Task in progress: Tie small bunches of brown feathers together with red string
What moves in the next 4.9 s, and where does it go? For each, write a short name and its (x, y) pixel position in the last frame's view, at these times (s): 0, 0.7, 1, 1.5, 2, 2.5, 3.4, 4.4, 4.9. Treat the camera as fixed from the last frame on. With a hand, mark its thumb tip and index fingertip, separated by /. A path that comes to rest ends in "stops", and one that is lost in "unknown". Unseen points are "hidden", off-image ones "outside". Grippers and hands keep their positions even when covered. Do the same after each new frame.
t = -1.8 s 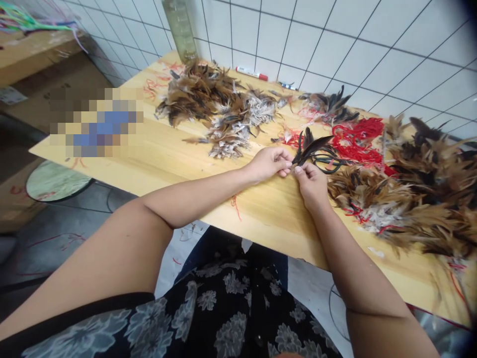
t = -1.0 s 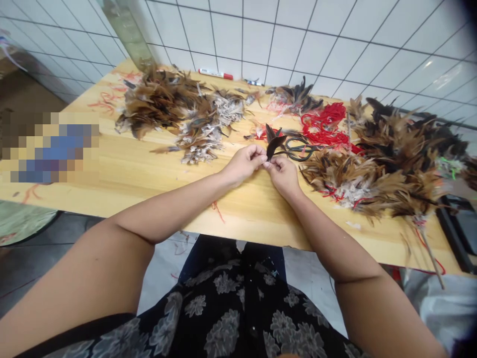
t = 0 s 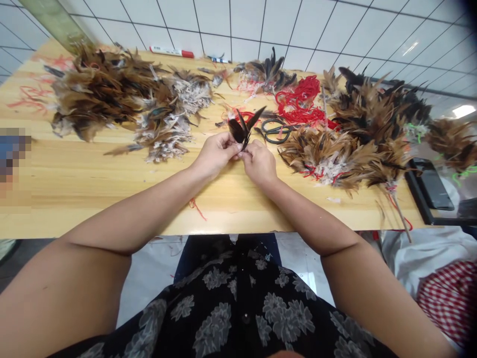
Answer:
small bunch of dark brown feathers: (243, 130) (238, 125) (244, 127) (241, 128) (237, 128) (238, 127) (277, 106) (263, 115) (281, 111)
left hand: (242, 150)/(238, 147) (242, 146)/(237, 142) (246, 151)/(242, 146) (248, 150)/(238, 148) (242, 146)/(237, 146) (248, 144)/(237, 141) (248, 124)/(249, 124) (244, 120)/(236, 116) (221, 116)/(220, 114)
right hand: (241, 152)/(240, 158) (239, 130)/(241, 149) (238, 124)/(248, 147) (231, 136)/(240, 146) (234, 142)/(237, 141) (229, 145)/(241, 153) (262, 112)/(261, 130) (247, 129)/(256, 145) (266, 116)/(268, 136)

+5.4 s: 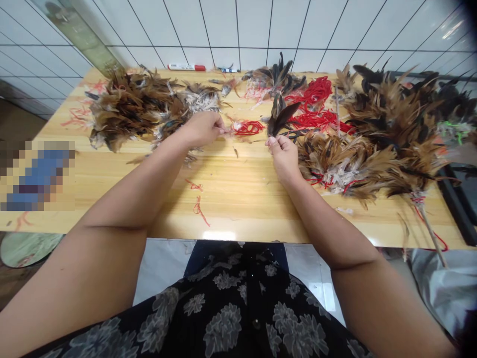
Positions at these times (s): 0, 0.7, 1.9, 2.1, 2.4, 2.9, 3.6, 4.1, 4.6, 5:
small bunch of dark brown feathers: (278, 116) (275, 118) (275, 119) (275, 117) (274, 118) (270, 119) (268, 122) (262, 126) (257, 127) (258, 126)
small bundle of cut red strings: (250, 127) (241, 133) (239, 159) stops
left hand: (220, 136)/(218, 133) (222, 127)/(217, 122) (240, 146)/(239, 150) unknown
right hand: (264, 132)/(267, 146) (262, 133)/(266, 147) (262, 131)/(265, 145) (262, 132)/(264, 145) (261, 134)/(264, 146) (260, 136)/(263, 149) (257, 138)/(262, 152) (252, 142)/(257, 155) (244, 145)/(257, 157) (245, 148)/(259, 156)

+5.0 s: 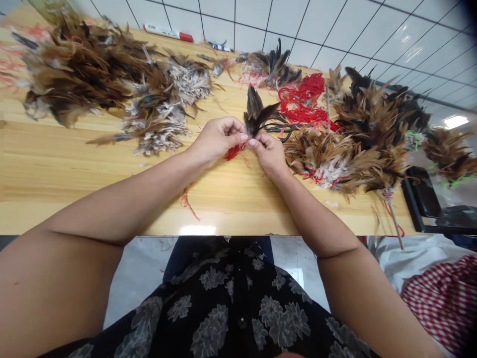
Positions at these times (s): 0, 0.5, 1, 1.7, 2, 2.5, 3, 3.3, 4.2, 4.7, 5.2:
small bunch of dark brown feathers: (256, 114) (286, 105) (323, 96) (298, 100) (271, 107) (252, 119) (250, 121) (251, 121) (258, 114) (245, 123) (233, 142)
left hand: (250, 139)/(242, 135) (218, 90)/(204, 96) (221, 109)/(224, 111) (246, 99)/(244, 95) (254, 126)/(245, 119) (245, 143)/(238, 137) (254, 146)/(240, 144) (256, 144)/(241, 143) (216, 139)/(222, 139) (224, 137)/(225, 137) (240, 130)/(227, 129)
right hand: (239, 137)/(253, 147) (268, 116)/(269, 134) (302, 101)/(288, 120) (274, 108)/(276, 125) (252, 124)/(259, 138) (235, 135)/(249, 150) (234, 143)/(248, 154) (232, 143)/(249, 153) (245, 132)/(252, 145) (233, 146)/(243, 152) (241, 153)/(240, 159)

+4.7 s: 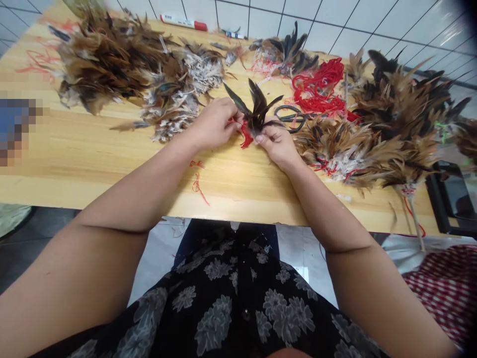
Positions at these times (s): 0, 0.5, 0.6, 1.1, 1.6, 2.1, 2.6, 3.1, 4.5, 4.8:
small bunch of dark brown feathers: (256, 112) (244, 132) (246, 131) (273, 100) (259, 108) (273, 103) (270, 103) (265, 103) (259, 117) (239, 147)
single piece of red string: (240, 120) (241, 118) (237, 97) (235, 98) (245, 127) (262, 129) (259, 130) (257, 130) hidden (250, 137)
left hand: (235, 127)/(236, 126) (251, 119)/(238, 117) (241, 98)/(225, 100) (240, 95)/(223, 101) (246, 133)/(244, 134) (249, 139)/(253, 143) (258, 130)/(260, 141) (249, 131)/(242, 135) (260, 134)/(255, 143) (250, 128)/(244, 131)
right hand: (243, 136)/(253, 143) (252, 144)/(250, 150) (255, 141)/(252, 148) (259, 122)/(261, 135) (248, 126)/(256, 142) (270, 123)/(270, 131) (256, 134)/(260, 146) (259, 118)/(265, 139) (268, 132)/(261, 139) (250, 141)/(248, 148)

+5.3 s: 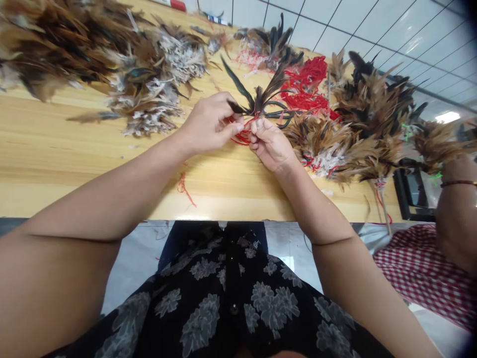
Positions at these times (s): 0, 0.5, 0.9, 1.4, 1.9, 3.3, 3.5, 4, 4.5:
small bunch of dark brown feathers: (257, 101) (260, 91) (258, 91) (259, 92) (259, 88) (257, 92) (256, 95) (261, 93) (257, 91)
single piece of red string: (249, 121) (248, 120) (248, 120) (255, 119) (253, 114) (251, 124) (251, 122) (250, 105) (250, 109)
left hand: (248, 129)/(238, 128) (252, 115)/(234, 122) (251, 118)/(242, 119) (254, 125)/(243, 123) (254, 116)/(241, 112) (243, 124)/(250, 127) (243, 123)/(246, 128) (246, 126)/(240, 118) (254, 112)/(246, 109)
right hand: (242, 115)/(251, 130) (235, 117)/(250, 131) (236, 119)/(246, 132) (230, 116)/(248, 137) (232, 116)/(251, 137) (232, 115)/(248, 133) (229, 118)/(245, 133) (235, 114)/(247, 127) (241, 122)/(248, 127)

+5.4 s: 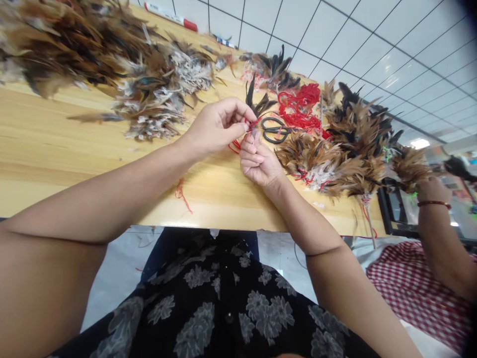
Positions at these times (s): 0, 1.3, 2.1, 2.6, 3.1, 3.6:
small bunch of dark brown feathers: (257, 104) (257, 108) (255, 107) (261, 109) (263, 126) (259, 126)
single piece of red string: (252, 123) (251, 127) (248, 126) (251, 131) (249, 131) (246, 131)
right hand: (244, 129)/(250, 140) (247, 131)/(249, 139) (244, 132)/(246, 138) (243, 127)/(244, 140) (241, 133)/(237, 144) (236, 126)/(232, 148)

